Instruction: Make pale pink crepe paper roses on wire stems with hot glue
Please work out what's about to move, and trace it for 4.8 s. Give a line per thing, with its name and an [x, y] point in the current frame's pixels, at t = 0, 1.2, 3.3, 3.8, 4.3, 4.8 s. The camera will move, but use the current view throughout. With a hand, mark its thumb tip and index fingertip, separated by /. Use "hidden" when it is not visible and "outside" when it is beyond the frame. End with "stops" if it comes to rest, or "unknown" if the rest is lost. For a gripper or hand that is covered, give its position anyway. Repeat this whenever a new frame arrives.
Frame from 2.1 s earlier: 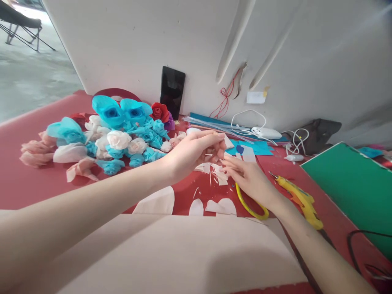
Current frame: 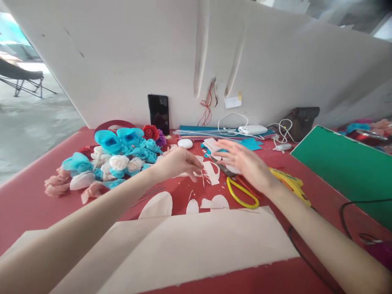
pale pink paper rosebud on wire stem: [206, 203] [218, 143] [198, 157] [198, 193] [192, 220] [182, 263]
left hand: [203, 166]/[204, 163] [201, 155]/[218, 154] [201, 152]/[205, 160] [208, 196]/[203, 202] outside/[192, 292] outside/[212, 281]
right hand: [231, 150]/[216, 146] [221, 155]/[217, 161] unknown

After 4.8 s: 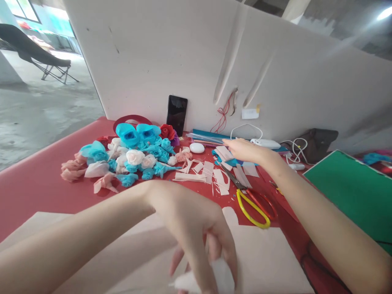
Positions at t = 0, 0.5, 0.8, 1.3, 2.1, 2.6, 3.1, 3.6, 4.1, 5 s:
pale pink paper rosebud on wire stem: [205, 279] [194, 196] [191, 173] [191, 139] [232, 159] [232, 160] [251, 192] [243, 184] [266, 143] [257, 145]
left hand: outside [201, 214]/[215, 206] [200, 179]/[208, 177] [199, 136]/[197, 141] [240, 180]/[248, 149] [249, 186]/[256, 192] [255, 199]/[277, 183] [254, 190]/[265, 194] [226, 194]/[232, 195] [234, 213]/[236, 219]
right hand: [224, 152]/[223, 148] [223, 143]/[222, 140] [221, 148]/[219, 146] [229, 129]/[227, 129] [236, 184]/[229, 189] [241, 189]/[228, 169] [237, 192]/[234, 180] [235, 188]/[227, 178] [263, 158]/[254, 156] [261, 159]/[249, 163]

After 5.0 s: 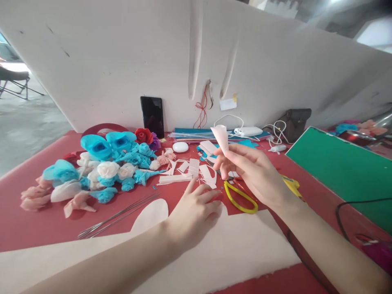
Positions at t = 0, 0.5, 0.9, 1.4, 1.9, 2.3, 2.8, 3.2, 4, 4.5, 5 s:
pale pink paper rosebud on wire stem: [221, 138] [218, 141] [217, 143] [223, 174] [217, 170] [219, 161] [215, 158] [214, 157] [209, 155] [215, 150] [201, 178]
pale pink crepe paper petal: [223, 210] [223, 210] [218, 205] [204, 154] [212, 154] [212, 150] [211, 150] [213, 150] [210, 150] [213, 157] [210, 170]
left hand: [218, 207]/[221, 213] [218, 211]/[218, 203] [217, 201]/[217, 191] [193, 150]/[189, 152] [198, 158]/[201, 156] [199, 157]/[213, 148] [195, 160]/[214, 150] [206, 166]/[213, 145] [210, 178]/[212, 149] [187, 150]/[205, 136] [193, 190]/[218, 152]
right hand: [227, 152]/[216, 157] [223, 155]/[213, 159] [222, 155]/[211, 160] [219, 187]/[208, 194] [218, 190]/[211, 213] [219, 177]/[213, 189] [218, 175]/[212, 182] [218, 173]/[209, 178] [215, 174]/[206, 180] [222, 168]/[215, 177] [214, 190]/[215, 204]

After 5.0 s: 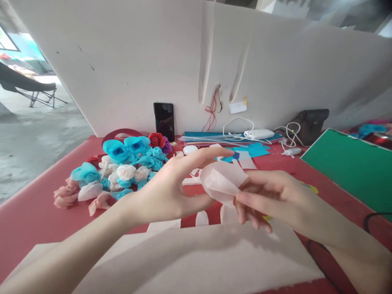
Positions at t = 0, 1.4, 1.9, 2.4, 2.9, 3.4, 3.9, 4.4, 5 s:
pale pink paper rosebud on wire stem: [219, 183] [221, 210] [222, 220] [224, 218] [225, 219] [235, 222] hidden hidden [248, 223]
pale pink crepe paper petal: [225, 175] [232, 193] [240, 198] [238, 197] [240, 201] [243, 204] [249, 214] [250, 216] [248, 212]
left hand: [211, 194]/[238, 158] [236, 210]/[242, 206] [240, 218]/[244, 216] [239, 220]/[243, 212] [236, 208]/[239, 212] [235, 202]/[239, 213] [247, 194]/[237, 228] [248, 194]/[246, 234] [246, 195]/[246, 242]
right hand: [234, 195]/[234, 209] [236, 217]/[238, 217] [243, 219]/[241, 224] [243, 217]/[239, 222] [242, 215]/[246, 229] [246, 214]/[243, 227] [249, 224]/[235, 211] [252, 226]/[240, 215] [250, 217]/[240, 215]

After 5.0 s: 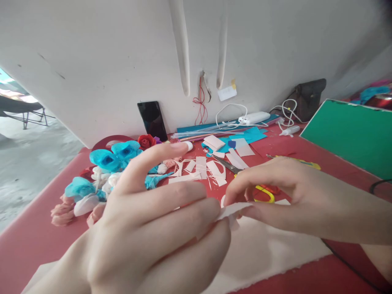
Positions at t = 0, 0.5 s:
pale pink crepe paper petal: [233, 210] [217, 192]
left hand: [219, 196]/[232, 244] [205, 186]/[210, 198]
right hand: [238, 213]/[228, 212] [287, 143]/[296, 148]

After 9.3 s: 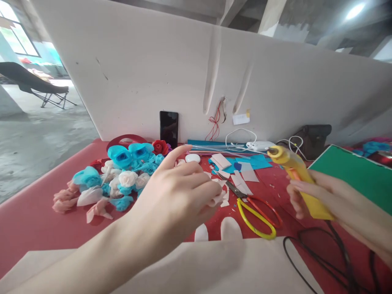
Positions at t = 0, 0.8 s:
pale pink crepe paper petal: [219, 194] [233, 190]
yellow hot glue gun: [300, 178] [292, 198]
left hand: [212, 189]/[210, 202] [231, 199]/[228, 213]

